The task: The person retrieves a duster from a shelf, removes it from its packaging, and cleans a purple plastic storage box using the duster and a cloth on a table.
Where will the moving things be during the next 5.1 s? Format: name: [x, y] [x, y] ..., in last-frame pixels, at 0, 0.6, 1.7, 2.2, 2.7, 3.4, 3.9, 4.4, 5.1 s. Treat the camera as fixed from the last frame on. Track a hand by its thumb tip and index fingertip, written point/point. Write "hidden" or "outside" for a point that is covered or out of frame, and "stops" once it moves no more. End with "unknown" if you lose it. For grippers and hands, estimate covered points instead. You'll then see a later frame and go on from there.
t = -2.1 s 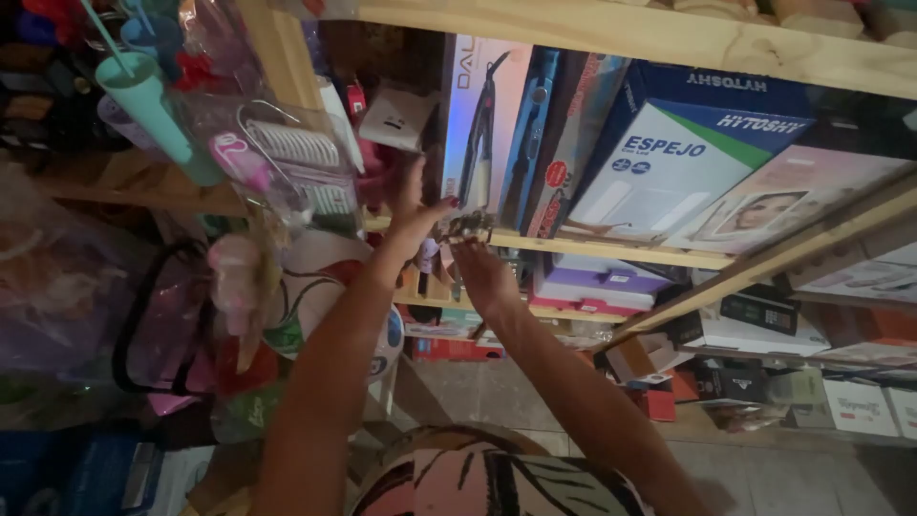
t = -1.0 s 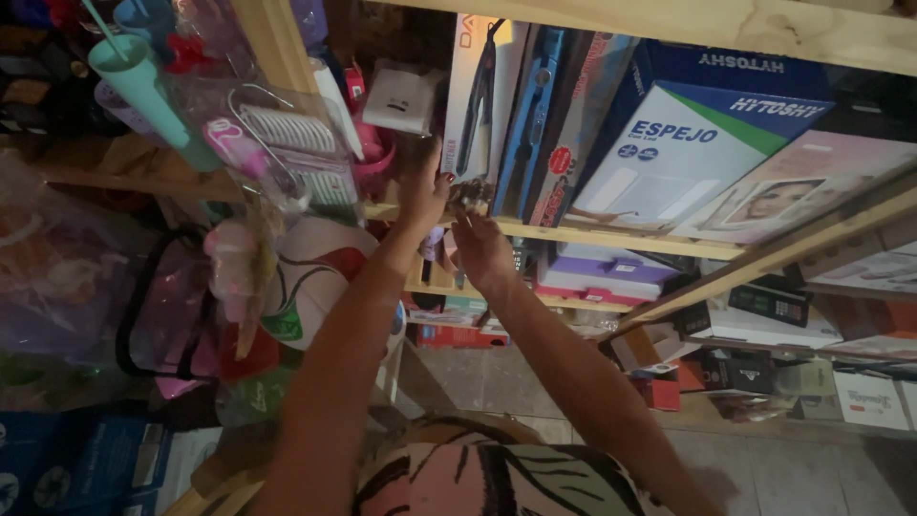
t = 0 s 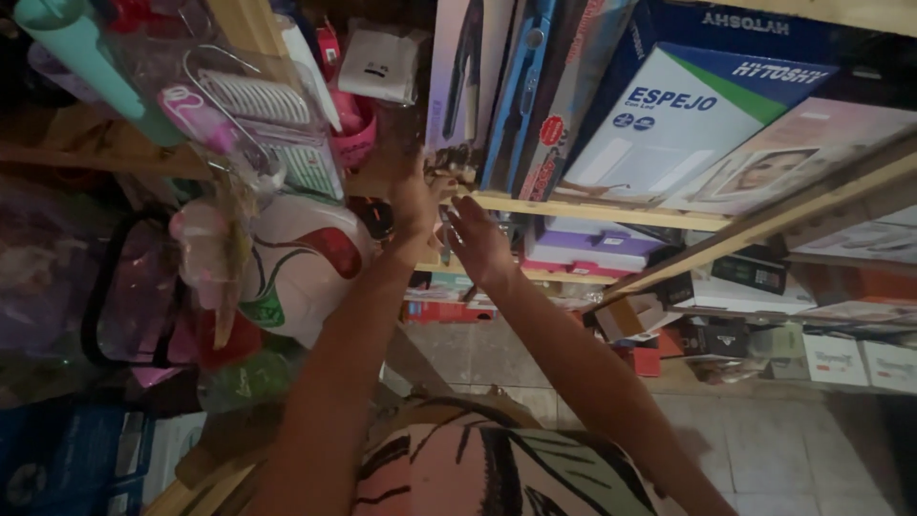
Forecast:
iridescent hair straightener box: [461, 77] [460, 82] [459, 80] [457, 81] [474, 120] stops
left hand: [450, 169]/[422, 145] [464, 176]/[425, 139] [462, 165]/[417, 132] [462, 173]/[419, 143] [458, 186]/[422, 157] [484, 276]/[474, 255] [504, 278]/[523, 261] [582, 267]/[583, 266] [560, 253]/[554, 246]
right hand: [480, 203]/[465, 194] [479, 220]/[472, 207] [486, 227]/[480, 218] [491, 260]/[485, 248] [507, 249]/[499, 237] [617, 308]/[613, 301] [678, 256]/[670, 253] [647, 267]/[644, 266] [616, 335]/[615, 331]

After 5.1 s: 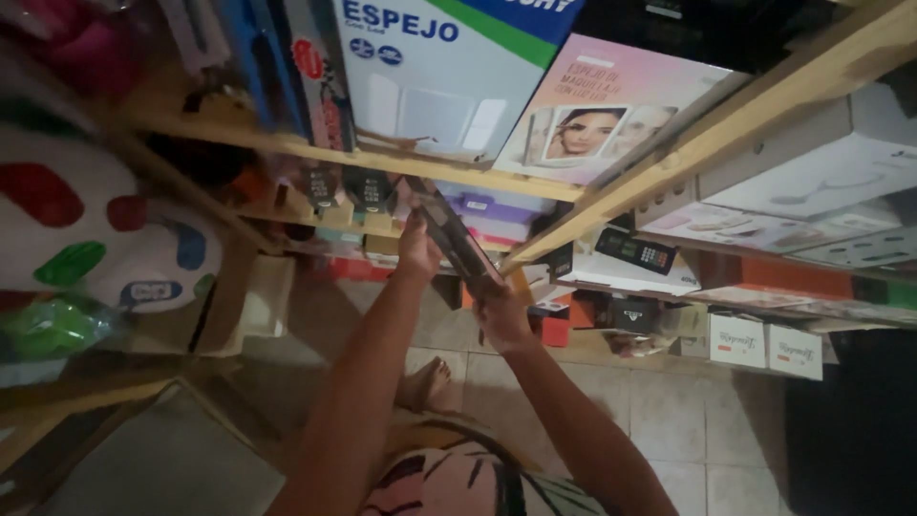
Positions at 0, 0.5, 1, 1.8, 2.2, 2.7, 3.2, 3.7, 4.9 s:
knife in black and pink packaging: [454, 238] [415, 241] [380, 249] [326, 371] [286, 498] outside outside outside outside
left hand: [420, 206]/[421, 198] [387, 224]/[399, 212] [348, 240]/[361, 238] [311, 402]/[306, 395] outside outside outside outside outside
right hand: [475, 299]/[477, 294] [457, 316]/[460, 309] [459, 302]/[453, 284] [445, 343]/[430, 332] [408, 424]/[397, 410] outside outside outside outside

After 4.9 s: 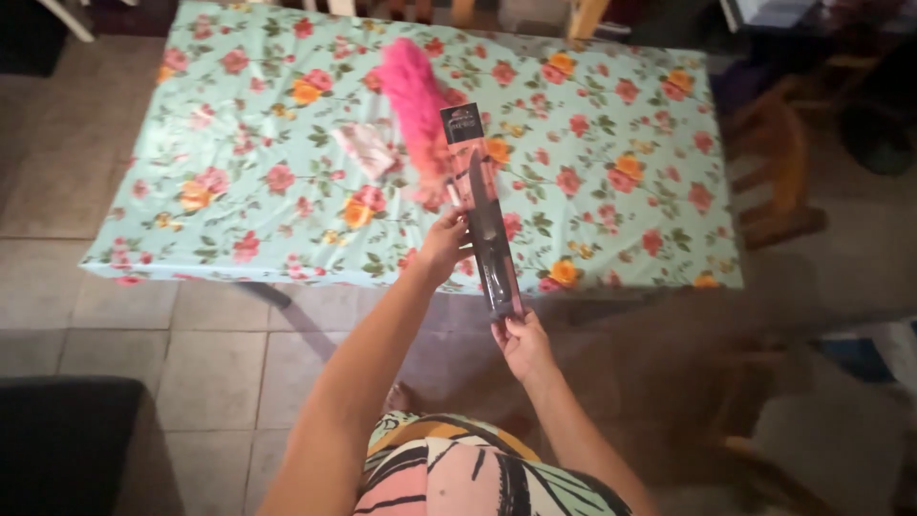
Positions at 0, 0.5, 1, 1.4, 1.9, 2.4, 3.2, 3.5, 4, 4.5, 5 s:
knife in black and pink packaging: [483, 214] [396, 196] [361, 170] [339, 172] [328, 160] [309, 141] [318, 156] [320, 161] stops
white and pink cloth: [365, 148] [365, 148] [365, 148] [365, 148] [365, 148] [354, 129] [309, 168] [316, 112] [276, 146] [308, 92] [305, 92]
left hand: [470, 220]/[476, 208] [393, 217]/[394, 202] [360, 194]/[359, 182] [336, 187]/[335, 178] [320, 177]/[318, 165] [328, 210]/[317, 166] [314, 242]/[315, 219] [314, 247]/[315, 223] [305, 252]/[316, 226] [310, 253]/[317, 228] [312, 255]/[317, 228]
right hand: [505, 316]/[517, 305] [429, 289]/[439, 276] [383, 257]/[390, 244] [389, 237]/[394, 225] [394, 215]/[401, 203] [364, 159]/[359, 133] [318, 191]/[301, 169] [331, 136]/[305, 116] [293, 140]/[275, 145] [311, 114]/[307, 90] [316, 108]/[296, 86]

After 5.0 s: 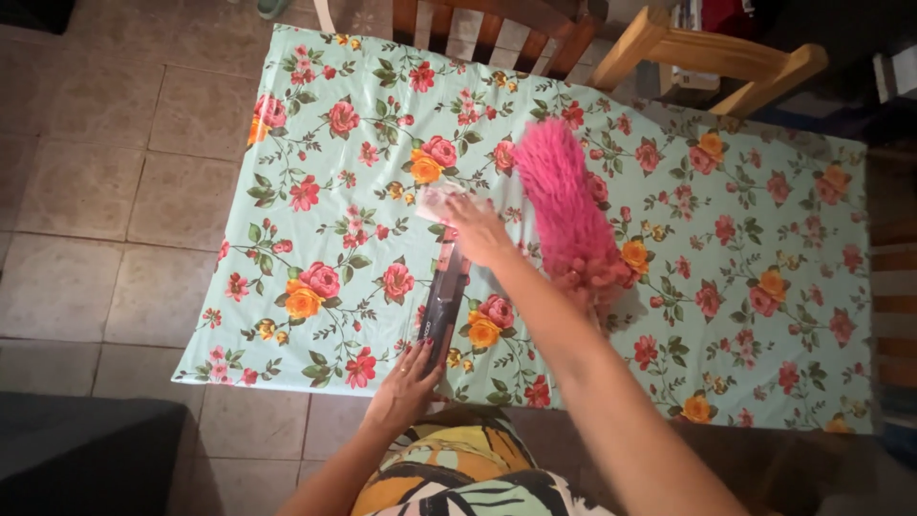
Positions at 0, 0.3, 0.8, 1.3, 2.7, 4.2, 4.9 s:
white and pink cloth: [446, 206] [467, 203] [462, 259] [449, 312] [438, 239] [466, 304] [466, 313]
right hand: [458, 228]/[437, 199] [464, 233]/[470, 201] [473, 301]/[462, 264] [454, 354]/[448, 315] [432, 274]/[426, 240] [437, 349]/[451, 316] [428, 357]/[449, 323]

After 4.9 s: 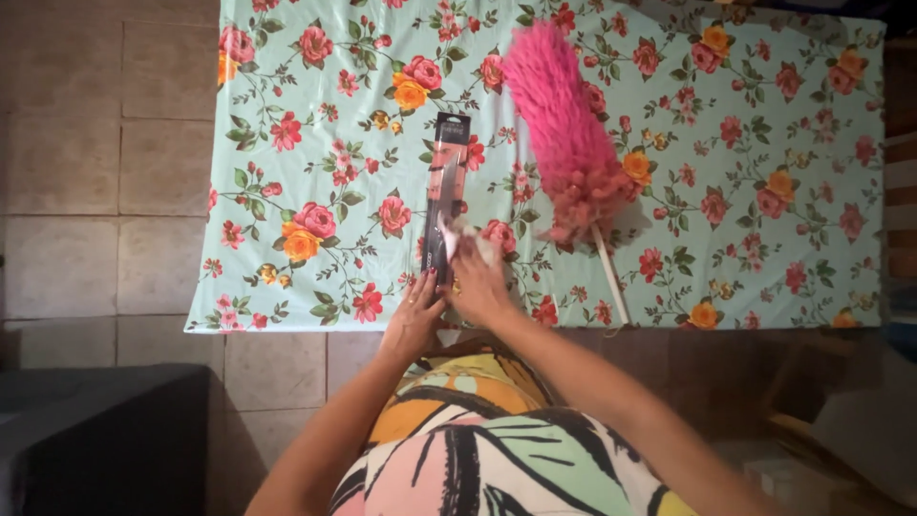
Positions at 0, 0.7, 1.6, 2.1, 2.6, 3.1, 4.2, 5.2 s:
knife in black and pink packaging: [443, 202] [433, 177] [428, 171] [429, 171] [431, 172] [431, 174] [432, 180] [438, 166]
white and pink cloth: [466, 242] [470, 219] [464, 254] [475, 250] [466, 265] [464, 265] [472, 261] [445, 215]
left hand: [449, 331]/[454, 296] [444, 284]/[442, 221] [435, 274]/[436, 214] [430, 272]/[433, 218] [430, 277]/[434, 221] [429, 277]/[435, 221] [434, 274]/[434, 219] [466, 253]/[447, 228]
right hand: [430, 284]/[448, 250] [449, 281]/[461, 247] [454, 278]/[445, 272] [471, 277]/[457, 258] [471, 284]/[457, 271] [476, 274]/[466, 268] [482, 266]/[472, 254] [466, 271]/[464, 247]

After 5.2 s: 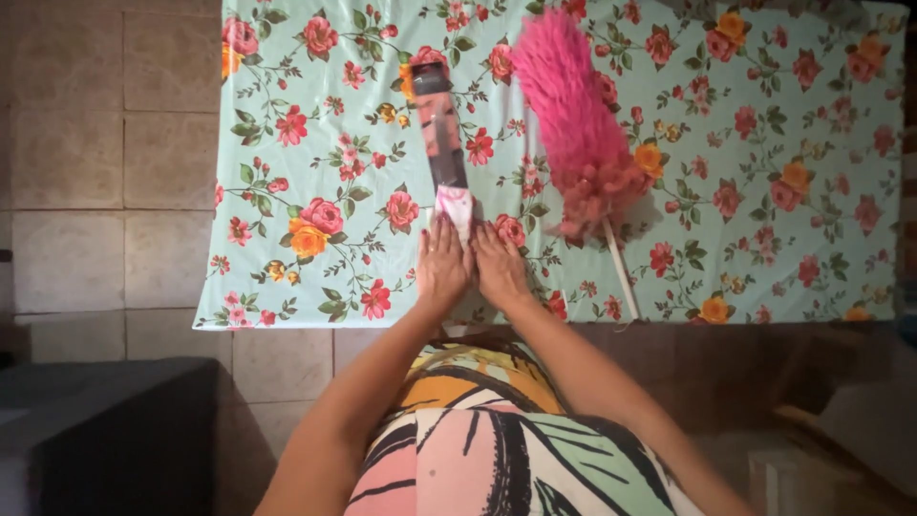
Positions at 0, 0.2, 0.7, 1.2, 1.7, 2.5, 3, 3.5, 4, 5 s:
knife in black and pink packaging: [446, 161] [455, 163] [458, 160] [459, 162] [458, 157] [467, 159] stops
white and pink cloth: [453, 211] [449, 190] [447, 118] [452, 98] [458, 208] [466, 180] [465, 154] [485, 66] [466, 112] [435, 223]
left hand: [475, 249]/[455, 224] [479, 235]/[450, 203] [475, 157]/[446, 133] [478, 152]/[451, 113] [463, 248]/[459, 220] [475, 215]/[465, 188] [487, 208]/[461, 167] [506, 114]/[479, 76] [488, 169]/[466, 131] [448, 269]/[447, 239]

